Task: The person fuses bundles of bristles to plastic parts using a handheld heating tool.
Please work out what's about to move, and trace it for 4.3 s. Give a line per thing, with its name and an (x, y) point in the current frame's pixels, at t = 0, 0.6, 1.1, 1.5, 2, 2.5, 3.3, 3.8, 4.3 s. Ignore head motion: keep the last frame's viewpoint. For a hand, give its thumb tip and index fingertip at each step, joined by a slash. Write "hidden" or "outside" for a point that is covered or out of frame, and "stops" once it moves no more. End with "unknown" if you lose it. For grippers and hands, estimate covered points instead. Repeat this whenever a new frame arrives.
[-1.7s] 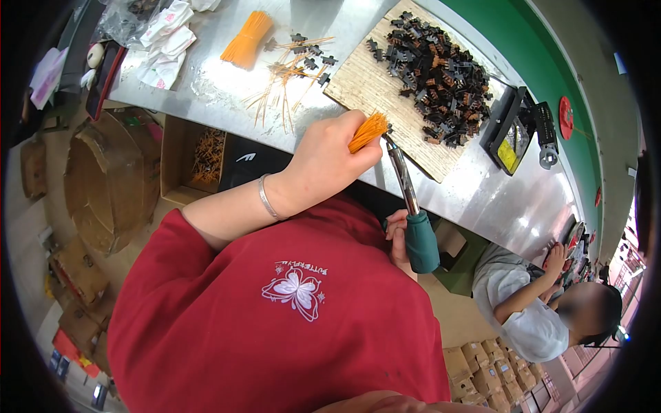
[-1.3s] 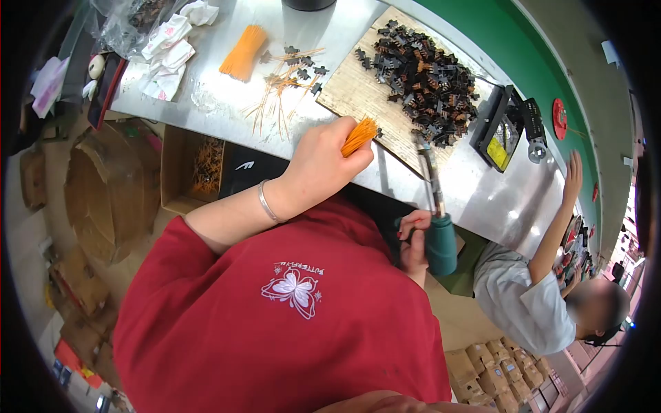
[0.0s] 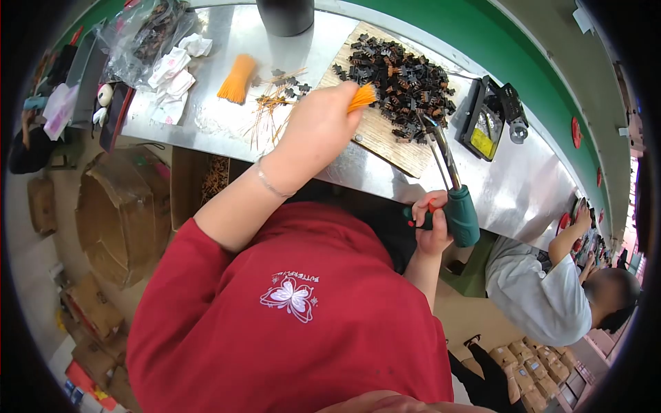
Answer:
orange bristle bundle: (360, 98) (356, 129) (349, 138) (355, 142) (355, 144) (348, 158) (352, 237) (352, 233) (346, 166)
green soldering gun: (458, 198) (458, 199) (458, 198) (457, 197) (457, 198) (458, 199) (397, 231) (403, 232) (445, 222)
left hand: (360, 107)/(352, 98) (359, 137)/(350, 124) (360, 151)/(352, 132) (365, 152)/(358, 134) (350, 145)/(362, 133) (359, 162)/(351, 185) (370, 240)/(381, 255) (372, 233)/(358, 258) (355, 170)/(356, 182)
right hand: (436, 213)/(434, 202) (434, 213)/(434, 201) (435, 213)/(434, 201) (435, 212)/(434, 201) (435, 212)/(433, 201) (437, 215)/(434, 202) (381, 273)/(371, 209) (385, 273)/(376, 212) (417, 242)/(414, 216)

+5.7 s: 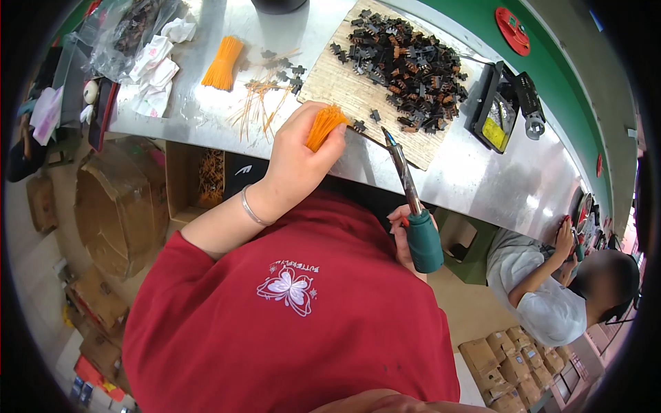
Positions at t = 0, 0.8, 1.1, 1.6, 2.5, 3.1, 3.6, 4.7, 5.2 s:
orange bristle bundle: (325, 126) (332, 128) (333, 128) (335, 128) stops
green soldering gun: (420, 223) (414, 216) (413, 215) (410, 213) (415, 216) (414, 215) (412, 214) (474, 198) (421, 217)
left hand: (338, 130)/(338, 120) (342, 134)/(335, 135) (342, 135)/(336, 134) (342, 134)/(336, 132) (343, 135)/(331, 136) stops
right hand: (394, 221)/(395, 215) (384, 223)/(394, 214) (384, 222)/(391, 217) (383, 219)/(389, 218) (386, 220)/(392, 221) (387, 218)/(390, 218) (384, 219)/(386, 215) (449, 208)/(447, 201) (391, 223)/(390, 222)

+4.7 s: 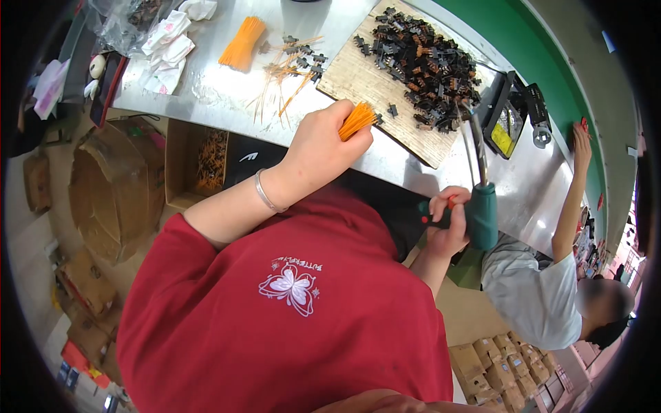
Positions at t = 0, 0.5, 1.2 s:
green soldering gun: (482, 198) (428, 214) (418, 212)
right hand: (458, 206)/(456, 200) (398, 218)/(398, 217) (390, 217)/(390, 215)

